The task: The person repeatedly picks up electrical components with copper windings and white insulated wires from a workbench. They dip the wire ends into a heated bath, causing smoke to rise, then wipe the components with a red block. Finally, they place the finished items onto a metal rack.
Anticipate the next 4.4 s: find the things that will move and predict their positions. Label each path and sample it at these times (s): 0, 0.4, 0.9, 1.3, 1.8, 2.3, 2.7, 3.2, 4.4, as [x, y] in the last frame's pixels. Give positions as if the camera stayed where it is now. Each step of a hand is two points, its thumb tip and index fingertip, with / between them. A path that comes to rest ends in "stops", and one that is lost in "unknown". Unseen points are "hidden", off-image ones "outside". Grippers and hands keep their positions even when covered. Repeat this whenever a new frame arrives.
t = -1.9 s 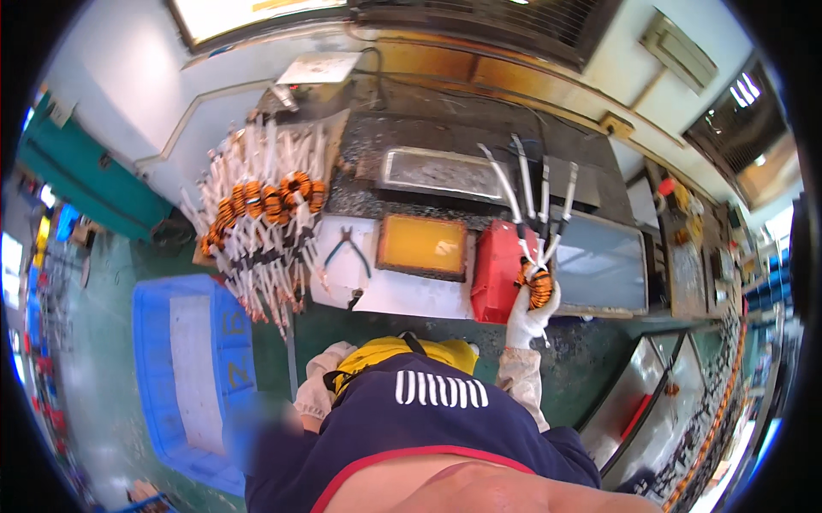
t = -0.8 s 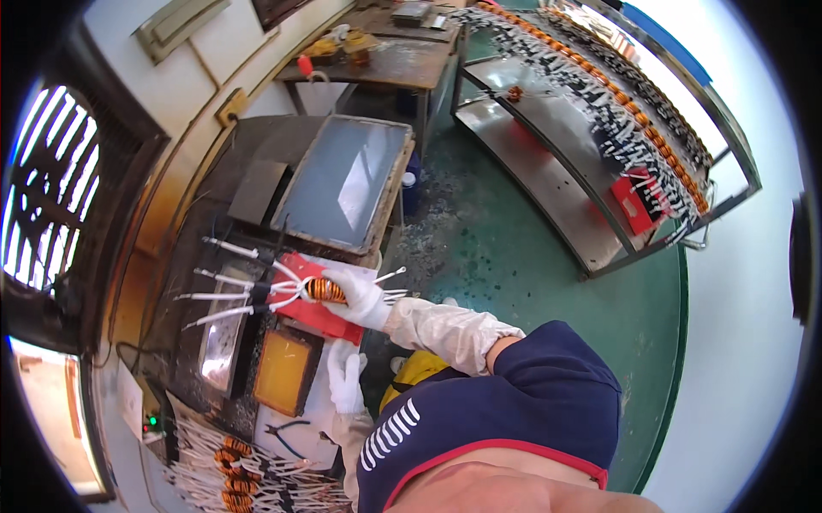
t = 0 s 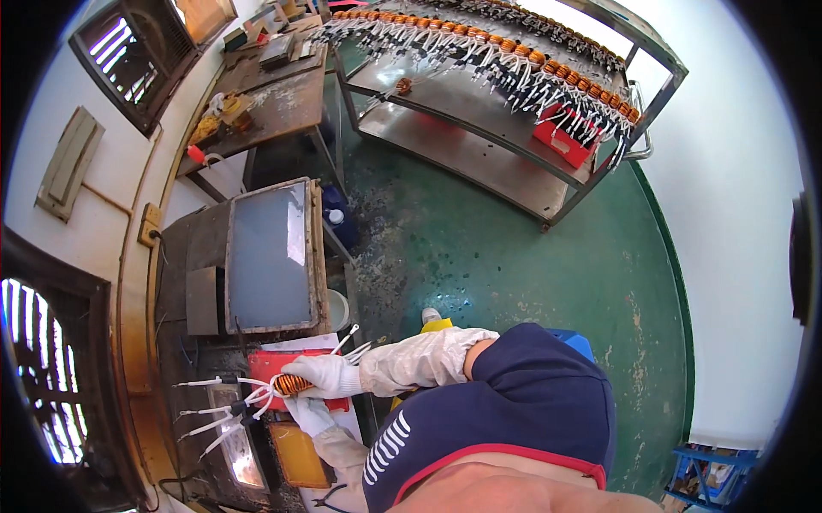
copper toroidal coil with white leads: [293, 383] [279, 359] [331, 261] [366, 228] [357, 214] [347, 220] [339, 207] [408, 130] [418, 107]
left hand: [304, 394]/[283, 378] [299, 381]/[284, 369] [345, 292]/[328, 276] [377, 255]/[363, 241] [363, 240]/[354, 235] [357, 243]/[362, 234] [349, 230]/[356, 223] [400, 141]/[404, 120] [414, 114]/[410, 110]
right hand: [305, 396]/[287, 371] [293, 367]/[274, 347] [337, 256]/[320, 255] [357, 232]/[352, 241] [361, 216]/[350, 208] [355, 225]/[344, 209] [346, 211]/[338, 194] [406, 149]/[413, 129] [499, 239]/[504, 244]

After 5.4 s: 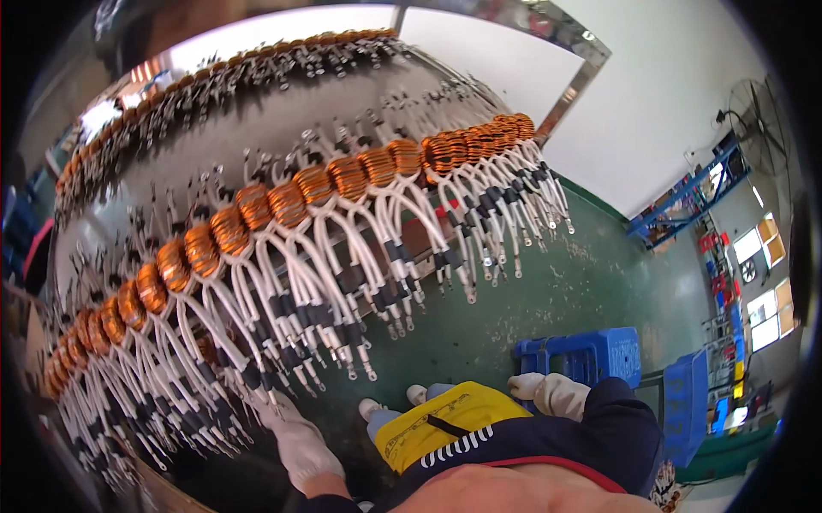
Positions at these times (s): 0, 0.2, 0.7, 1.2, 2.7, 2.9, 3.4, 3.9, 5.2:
left hand: [264, 378]/[252, 375] [333, 423]/[322, 422] [505, 333]/[489, 329] [615, 231]/[610, 227] [533, 104]/[523, 105] [522, 100]/[512, 99] [504, 108]/[502, 104] [492, 114]/[490, 109] [495, 107]/[495, 108]
right hand: [512, 393]/[509, 388] [519, 393]/[515, 388] [543, 347]/[540, 346] [562, 285]/[559, 284] [516, 161]/[512, 165] [513, 154]/[509, 157] [458, 132]/[454, 135] [469, 137]/[463, 141] [471, 136]/[467, 141]

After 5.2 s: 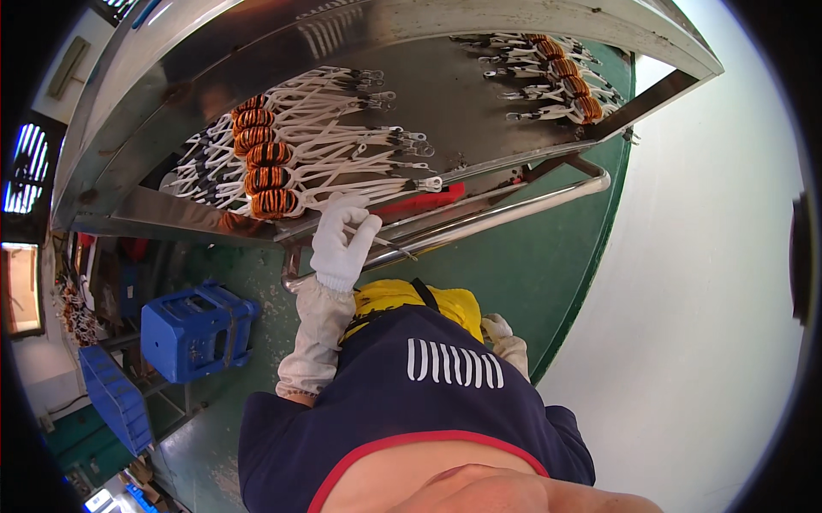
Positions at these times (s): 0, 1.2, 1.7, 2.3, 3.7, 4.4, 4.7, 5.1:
left hand: [371, 222]/[364, 216] [352, 198]/[347, 185] [300, 259]/[295, 255] [352, 417]/[347, 412] [320, 359]/[319, 360] [299, 408]/[301, 407] [255, 346]/[259, 345] [237, 357]/[243, 358]
right hand: [482, 320]/[482, 317] [480, 326]/[480, 321] [484, 330]/[484, 328] [488, 314]/[486, 315] [446, 300]/[451, 295] [272, 311]/[274, 301] [204, 318]/[206, 312] [157, 311]/[159, 309]

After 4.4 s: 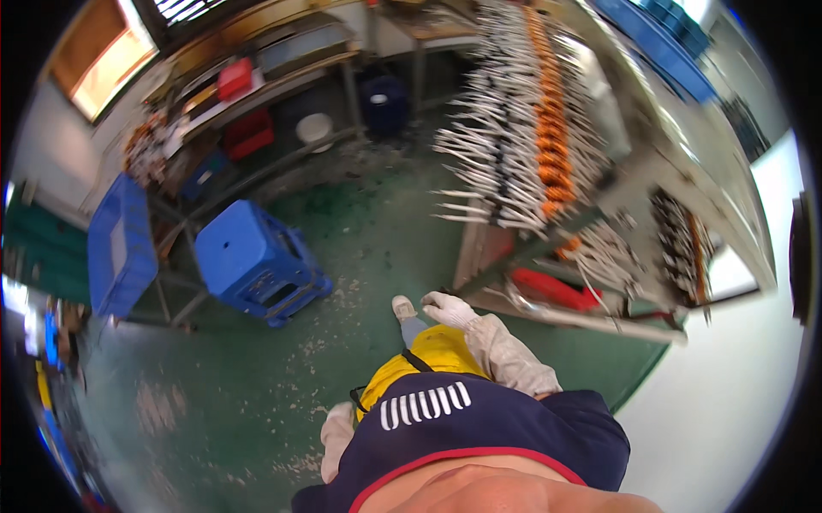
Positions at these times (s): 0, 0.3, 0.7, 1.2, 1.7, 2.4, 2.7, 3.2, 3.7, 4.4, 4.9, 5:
blue plastic stool: [257, 262] [257, 262] [257, 262] [253, 259] [245, 251] [206, 221] hidden hidden hidden hidden hidden hidden
copper toroidal coil with white leads: hidden hidden hidden hidden hidden [140, 122] [140, 122] [138, 129] [138, 130] [141, 104] [157, 93] [158, 94]
left hand: [352, 406]/[349, 405] [348, 323]/[346, 324] [316, 320]/[316, 324] [254, 248]/[256, 255] [251, 235]/[254, 240] [194, 178]/[195, 185] [164, 140]/[161, 144] [150, 134]/[141, 145] [150, 137]/[145, 144] [151, 121]/[145, 121] [162, 115]/[159, 112] [161, 117]/[161, 113]
right hand: [429, 309]/[428, 301] [354, 267]/[351, 261] [294, 217]/[290, 216] [314, 153]/[316, 153] [276, 126]/[274, 128] [239, 75]/[236, 77] [251, 71]/[251, 71] [256, 71]/[258, 71] [256, 70]/[257, 71] [255, 72]/[256, 72] [251, 75]/[251, 75] [249, 76]/[250, 76]

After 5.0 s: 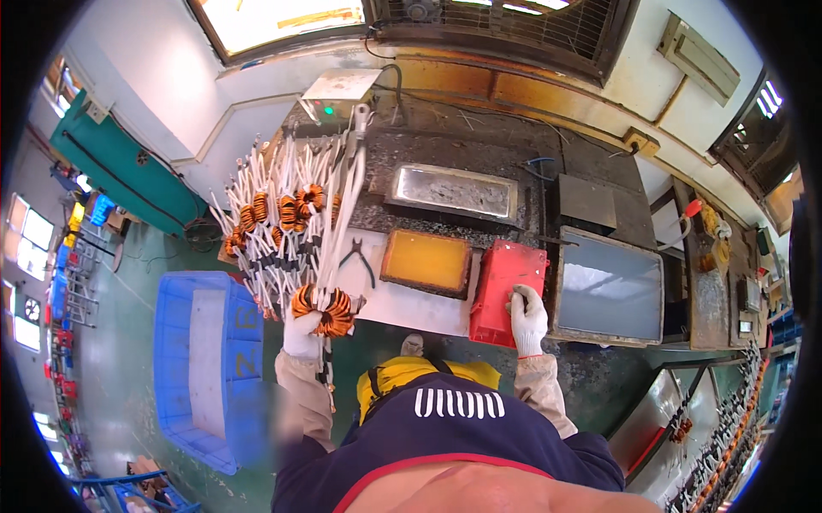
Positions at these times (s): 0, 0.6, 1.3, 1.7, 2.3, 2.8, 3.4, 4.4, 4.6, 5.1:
copper toroidal coil with white leads: [322, 312] [334, 340] [368, 337] [342, 347] [367, 358] [371, 361] [368, 358] [515, 303] [534, 304] [528, 300]
left hand: [318, 316]/[319, 289] [316, 322]/[336, 314] [350, 304]/[373, 307] [338, 321]/[367, 332] [356, 350]/[379, 342] [359, 359]/[384, 341] [360, 359]/[374, 332] [498, 313]/[512, 291] [516, 309]/[531, 292] [512, 306]/[528, 277]
right hand: [517, 296]/[517, 289] [515, 296]/[514, 289] [514, 297]/[514, 288] [514, 296]/[514, 289] [464, 212]/[467, 195] [459, 209]/[456, 206] [455, 222]/[446, 218] [616, 317]/[623, 304] [555, 318]/[564, 297] [522, 316]/[537, 274]

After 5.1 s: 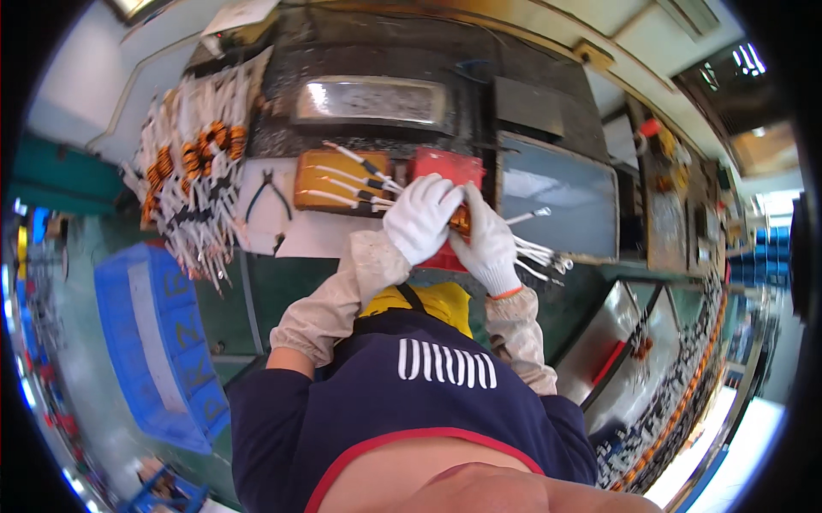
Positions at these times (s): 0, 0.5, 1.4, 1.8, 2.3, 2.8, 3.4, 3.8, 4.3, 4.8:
copper toroidal coil with white leads: [459, 218] [448, 213] [449, 211] stops
left hand: [442, 224]/[457, 190] [414, 239]/[419, 215] [362, 182]/[370, 179] [367, 181]/[375, 175] [367, 173]/[372, 172] [348, 164]/[368, 164] [339, 177]/[361, 184] [362, 184]/[369, 180] [369, 191]/[371, 186] [387, 185]/[373, 187]
right hand: [456, 233]/[469, 185] [455, 226]/[453, 191] [453, 224]/[449, 192] [452, 223]/[448, 192] [452, 223]/[446, 192] [444, 225]/[443, 196] [447, 221]/[444, 194] [452, 223]/[441, 196] [452, 212]/[437, 187] [453, 215]/[437, 192]

